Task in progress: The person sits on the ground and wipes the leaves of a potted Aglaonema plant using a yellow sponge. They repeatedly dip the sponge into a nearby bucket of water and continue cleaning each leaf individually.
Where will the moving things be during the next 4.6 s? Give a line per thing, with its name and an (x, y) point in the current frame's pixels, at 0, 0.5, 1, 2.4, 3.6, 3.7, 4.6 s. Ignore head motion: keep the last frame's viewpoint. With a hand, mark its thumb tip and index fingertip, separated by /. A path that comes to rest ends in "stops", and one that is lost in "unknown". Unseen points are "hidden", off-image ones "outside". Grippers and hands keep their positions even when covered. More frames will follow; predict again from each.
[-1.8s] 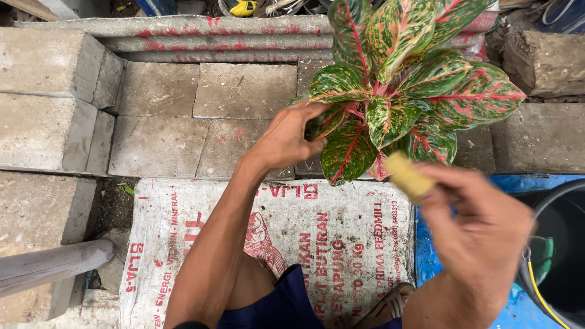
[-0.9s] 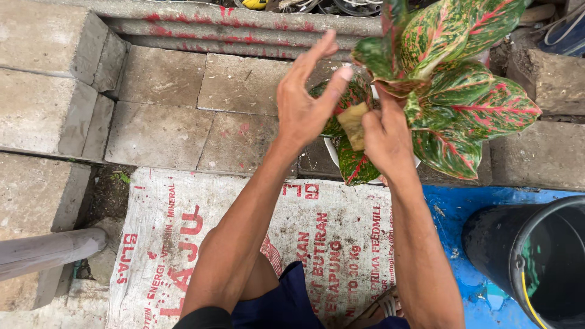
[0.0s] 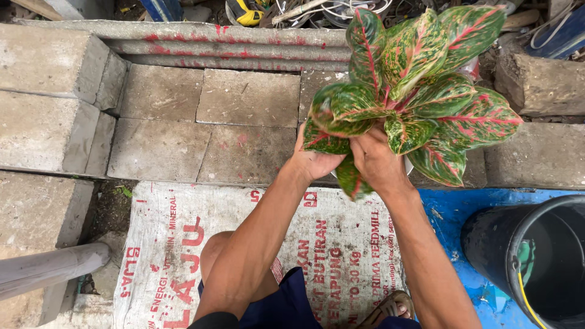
yellow sponge: hidden hidden hidden hidden (385, 134) (392, 134) (347, 118)
left hand: (327, 110)/(349, 107) (326, 110)/(346, 115) (324, 107)/(347, 110) (295, 102)/(348, 105) (334, 131)/(343, 109) (345, 159)/(342, 133) (334, 112)/(344, 121)
right hand: (357, 137)/(354, 129) (364, 122)/(366, 124) (345, 125)/(334, 113) (379, 137)/(370, 129) (394, 134)/(392, 126) (396, 136)/(394, 126) (354, 129)/(361, 110)

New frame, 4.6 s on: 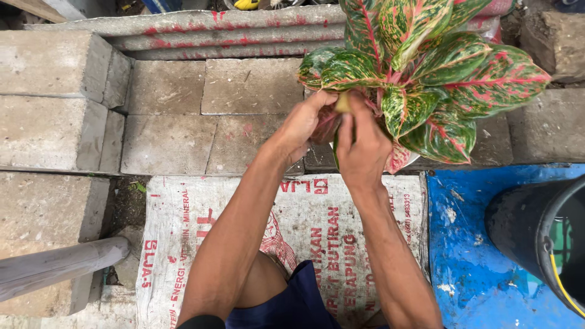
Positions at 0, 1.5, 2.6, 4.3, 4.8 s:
yellow sponge: (343, 102) (347, 122) (327, 111) outside outside
left hand: (330, 97)/(342, 106) (321, 85)/(347, 88) (328, 89)/(343, 103) (285, 122)/(280, 99) (302, 178)/(298, 163)
right hand: (351, 113)/(357, 92) (346, 134)/(348, 125) (339, 130)/(337, 115) outside outside

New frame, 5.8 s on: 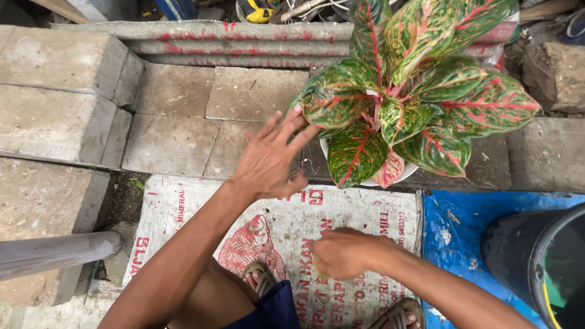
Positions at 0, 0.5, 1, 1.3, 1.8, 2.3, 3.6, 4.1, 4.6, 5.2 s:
yellow sponge: (319, 265) (335, 200) (350, 137) (330, 135) (309, 147) (294, 162) (306, 149) (296, 180) (454, 221) (461, 145)
left hand: (302, 167)/(313, 123) (327, 142)/(333, 117) (335, 117)/(340, 119) (322, 112)/(332, 121) (318, 113)/(334, 118) (319, 114)/(332, 121) (321, 117)/(329, 124) (322, 118)/(333, 124) (276, 146)/(283, 111) (298, 131)/(305, 130)
right hand: (323, 265)/(333, 263) (332, 147)/(329, 142) (348, 143)/(348, 133) (332, 149)/(336, 132) (327, 153)/(324, 138) (308, 172)/(302, 158) (308, 163)/(308, 149) (304, 188)/(301, 175) (468, 222)/(457, 218) (476, 142)/(463, 139)

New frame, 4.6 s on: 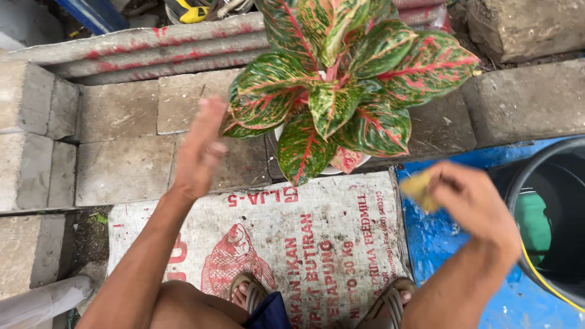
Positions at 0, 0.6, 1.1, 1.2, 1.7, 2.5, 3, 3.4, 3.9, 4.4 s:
yellow sponge: (420, 189) (414, 110) (306, 216) (287, 218) (291, 175) (297, 105) (293, 118) (310, 115) (290, 126) (266, 139)
left hand: (214, 150)/(217, 111) (248, 130)/(258, 126) (198, 138)/(200, 116) (229, 151)/(224, 120) (264, 131)/(271, 114) (250, 103)/(272, 100) (245, 102)/(272, 99) (244, 100)/(273, 98) (246, 98)/(275, 98) (254, 105)/(277, 105)
right hand: (433, 187)/(422, 185) (428, 104)/(415, 104) (303, 223)/(291, 209) (283, 235)/(271, 208) (275, 152)/(277, 140) (303, 112)/(302, 101) (304, 125)/(297, 114) (314, 121)/(312, 106) (311, 121)/(317, 107) (277, 150)/(273, 131)

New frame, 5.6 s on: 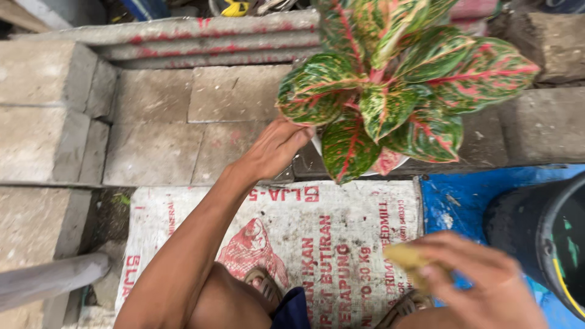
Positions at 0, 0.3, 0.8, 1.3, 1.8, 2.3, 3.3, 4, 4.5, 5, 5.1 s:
yellow sponge: (408, 261) (473, 173) (313, 152) (290, 164) (279, 166) (421, 224) hidden hidden (431, 168) (484, 171) (471, 153)
Aglaonema plant in white pot: (375, 86) (375, 86) (375, 86) (375, 86) (375, 86) (375, 86) (375, 95) (379, 99) (374, 91) stops
left hand: (307, 133)/(309, 125) (286, 131)/(291, 127) (298, 120)/(319, 121) (292, 125)/(313, 126) (291, 124)/(312, 127) (297, 156)/(304, 126) (312, 110)/(324, 111) (300, 110)/(318, 109) (291, 116)/(294, 114) (352, 143)/(368, 137) (357, 131)/(374, 126)
right hand: (424, 266)/(414, 245) (484, 179)/(488, 170) (313, 172)/(317, 154) (296, 175)/(299, 159) (284, 178)/(289, 160) (427, 220)/(422, 205) (449, 118)/(433, 110) (447, 142)/(432, 136) (436, 157)/(425, 152) (479, 166)/(474, 163) (474, 162)/(467, 147)

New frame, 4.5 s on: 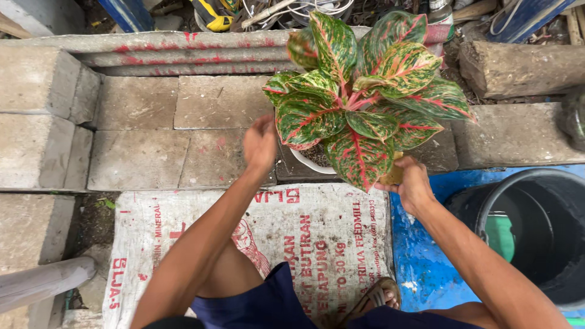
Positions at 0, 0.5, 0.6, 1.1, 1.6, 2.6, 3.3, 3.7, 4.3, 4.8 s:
yellow sponge: (394, 171) (434, 175) (422, 161) (343, 157) (341, 145) (341, 128) (320, 138) (314, 142) (320, 158) (319, 177)
left hand: (268, 123)/(271, 120) (325, 149)/(339, 144) (329, 139)/(344, 134) (312, 130)/(347, 119) (324, 146)/(349, 137) (304, 148)/(325, 128) (318, 152)/(339, 141) (289, 137)/(327, 127) (288, 135)/(326, 125) (288, 129)/(325, 120)
right hand: (398, 161)/(389, 156) (429, 172)/(426, 168) (425, 169)/(419, 156) (362, 166)/(351, 148) (359, 154)/(349, 139) (353, 127)/(348, 120) (347, 137)/(332, 127) (339, 153)/(319, 142) (347, 176)/(322, 165) (356, 179)/(328, 170)

